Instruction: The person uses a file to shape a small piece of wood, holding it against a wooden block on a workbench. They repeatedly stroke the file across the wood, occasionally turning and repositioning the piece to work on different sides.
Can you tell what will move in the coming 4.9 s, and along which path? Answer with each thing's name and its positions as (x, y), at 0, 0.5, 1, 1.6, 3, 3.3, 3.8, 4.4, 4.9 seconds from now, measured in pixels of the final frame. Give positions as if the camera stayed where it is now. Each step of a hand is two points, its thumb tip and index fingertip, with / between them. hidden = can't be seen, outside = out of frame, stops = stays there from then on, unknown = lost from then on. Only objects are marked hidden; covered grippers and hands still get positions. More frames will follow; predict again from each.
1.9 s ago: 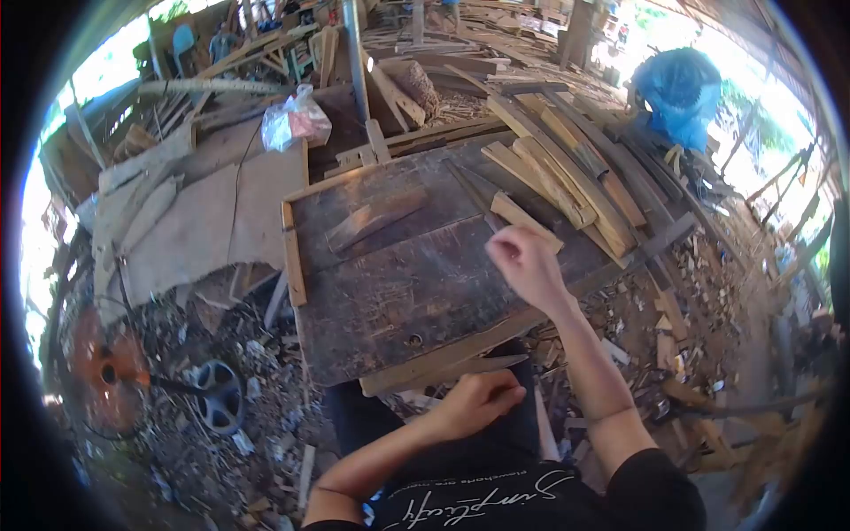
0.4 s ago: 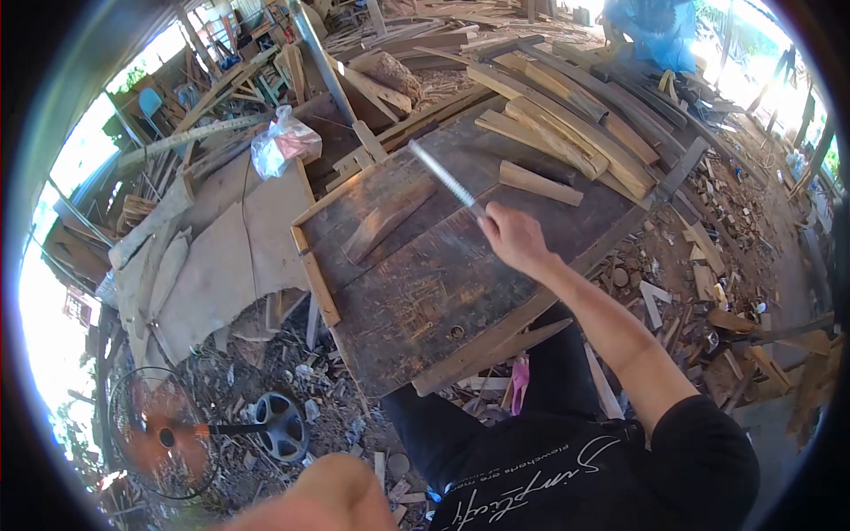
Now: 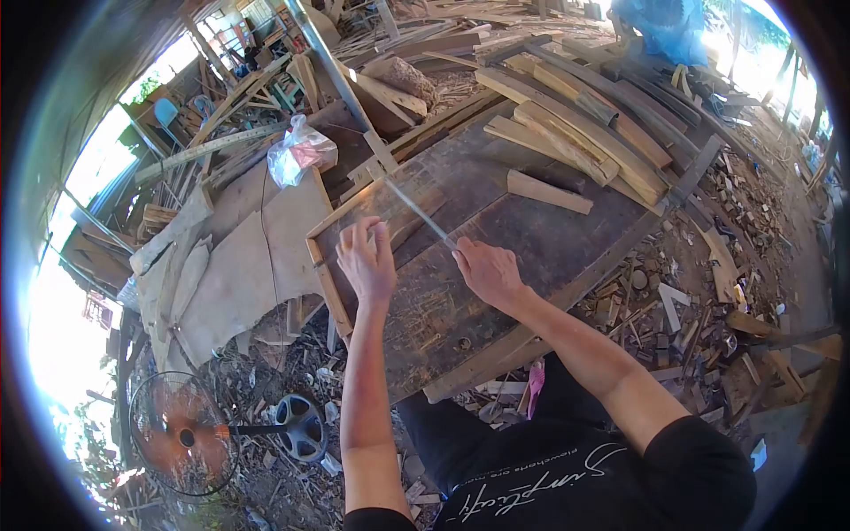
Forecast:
long metal file with handle: (437, 230) (449, 244) (446, 247) (443, 253) (433, 240) (411, 216) (409, 219) (430, 238) (425, 235)
small dark brown wood piece: (390, 230) (407, 228) (412, 225) (412, 225) (404, 231) stops
left hand: (380, 225)/(376, 220) (402, 209)/(398, 218) (411, 198)/(398, 207) (399, 183)/(386, 180) (395, 210)/(393, 217) stops
right hand: (460, 253)/(468, 254) (461, 257)/(463, 255) (461, 263)/(473, 260) (481, 284)/(491, 279) (450, 250)/(462, 254) (425, 226)/(437, 227) (429, 231)/(440, 232) (445, 248)/(458, 250) (439, 244)/(452, 247)

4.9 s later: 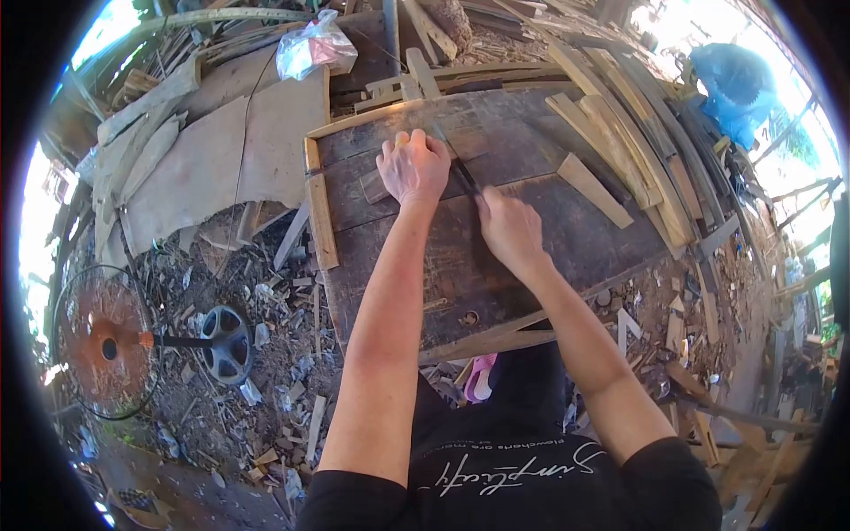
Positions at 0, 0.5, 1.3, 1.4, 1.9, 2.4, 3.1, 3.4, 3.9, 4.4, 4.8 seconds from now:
long metal file with handle: (469, 183) (461, 168) (464, 180) (454, 161) (462, 166) (472, 193) (457, 159) (470, 188) (462, 172) (457, 162) (465, 176)
right hand: (478, 198)/(488, 207) (472, 189)/(480, 195) (472, 194)/(479, 197) (465, 181)/(473, 186) (469, 186)/(478, 191) (478, 203)/(485, 209) (465, 179)/(472, 183) (479, 202)/(483, 206) (470, 192)/(477, 198) (468, 182)/(471, 186) (476, 198)/(478, 202)

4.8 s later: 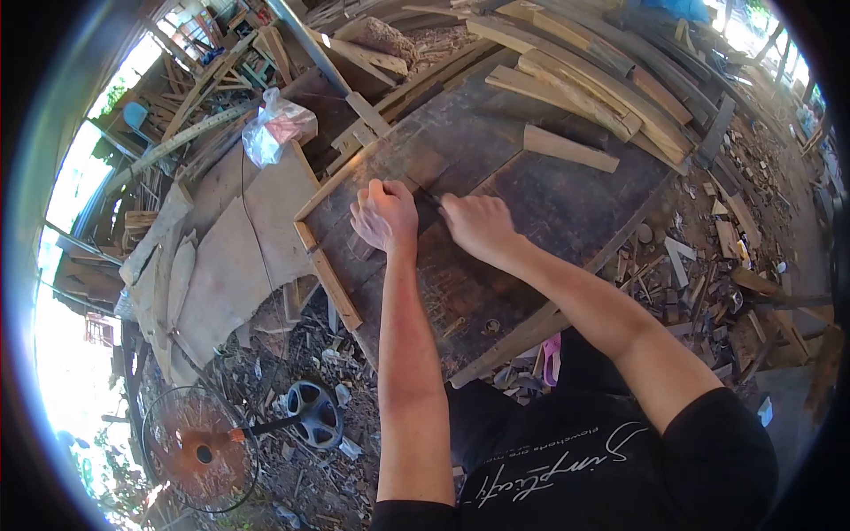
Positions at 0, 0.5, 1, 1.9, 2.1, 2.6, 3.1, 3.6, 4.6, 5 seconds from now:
long metal file with handle: (433, 199) (420, 187) (416, 190) (413, 191) (422, 201) (410, 189) (421, 193) (427, 197) (417, 186) (431, 200)
right hand: (452, 214)/(456, 216) (436, 203)/(444, 204) (437, 200)/(441, 200) (429, 205)/(442, 201) (436, 213)/(448, 209) (426, 202)/(441, 202) (438, 209)/(452, 210) (440, 213)/(452, 212) (434, 206)/(445, 206) (442, 211)/(453, 211)

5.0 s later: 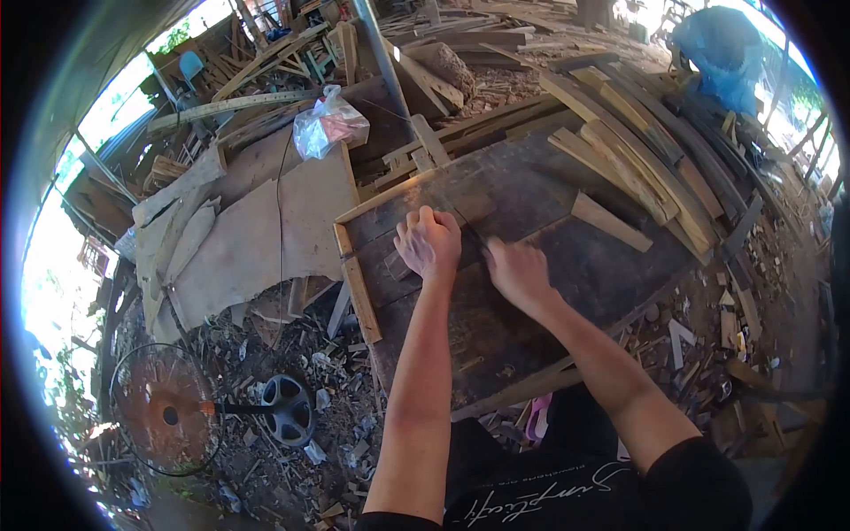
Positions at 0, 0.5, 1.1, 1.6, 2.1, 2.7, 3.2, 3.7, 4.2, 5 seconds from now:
long metal file with handle: (479, 240) (476, 230) (483, 244) (486, 249) (490, 254) (491, 256) (494, 259) (490, 257) (497, 265) (494, 258)
right hand: (487, 254)/(496, 256) (484, 249)/(493, 251) (491, 257)/(496, 259) (494, 263)/(499, 265) (499, 269)/(505, 271) (498, 270)/(506, 272) (500, 275)/(510, 278) (498, 273)/(509, 276) (504, 282)/(513, 282) (502, 275)/(511, 276)

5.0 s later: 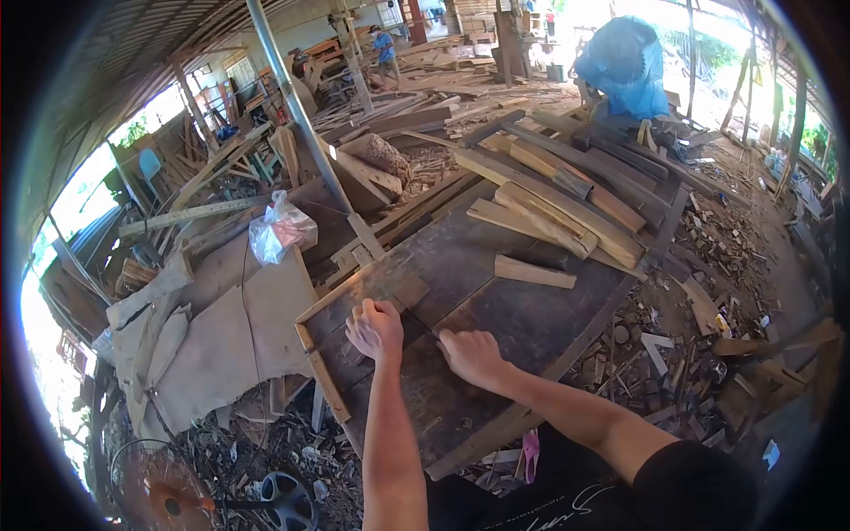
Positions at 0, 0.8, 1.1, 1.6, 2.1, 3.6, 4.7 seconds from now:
long metal file with handle: (430, 331) (411, 312) (423, 322) (418, 315) (407, 307) (437, 338) (454, 355)
small dark brown wood piece: (385, 319) (386, 322) (387, 320) (387, 319) (386, 321) (392, 324) (398, 337)
left hand: (377, 304)/(376, 311) (378, 304)/(377, 312) (378, 305)/(376, 312) (377, 304)/(375, 310) (378, 303)/(376, 311) (384, 305)/(380, 314) (391, 317)/(386, 323)
right hand: (440, 343)/(449, 343) (425, 327)/(430, 327) (436, 336)/(440, 337) (433, 330)/(435, 331) (421, 321)/(425, 321) (453, 353)/(464, 352) (469, 376)/(481, 373)

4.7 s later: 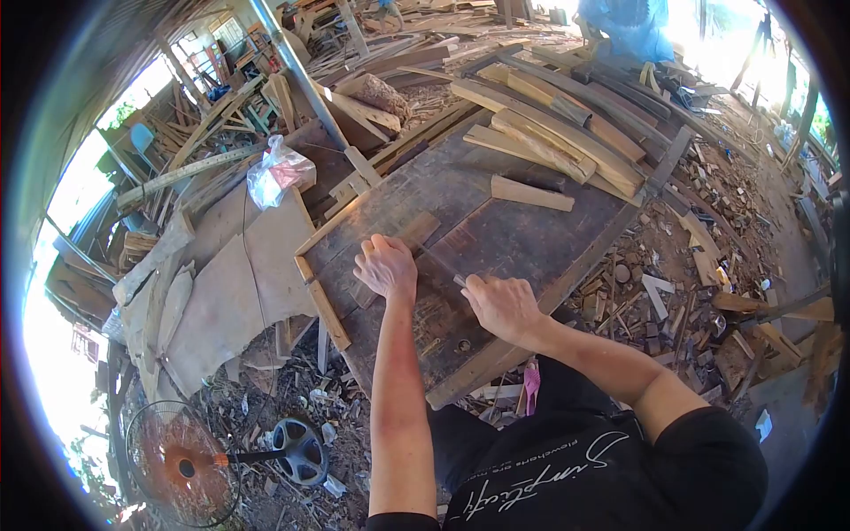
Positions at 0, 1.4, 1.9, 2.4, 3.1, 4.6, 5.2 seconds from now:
long metal file with handle: (450, 272) (440, 233) (425, 243) (422, 242) (415, 238) (433, 250) (428, 248)
left hand: (388, 238)/(383, 246) (415, 247)/(398, 238) stops
right hand: (466, 293)/(478, 291) (459, 255)/(469, 255) (445, 260)/(451, 259) (444, 258)/(446, 258) (436, 253)/(439, 251) (449, 267)/(463, 268) (444, 261)/(453, 263)

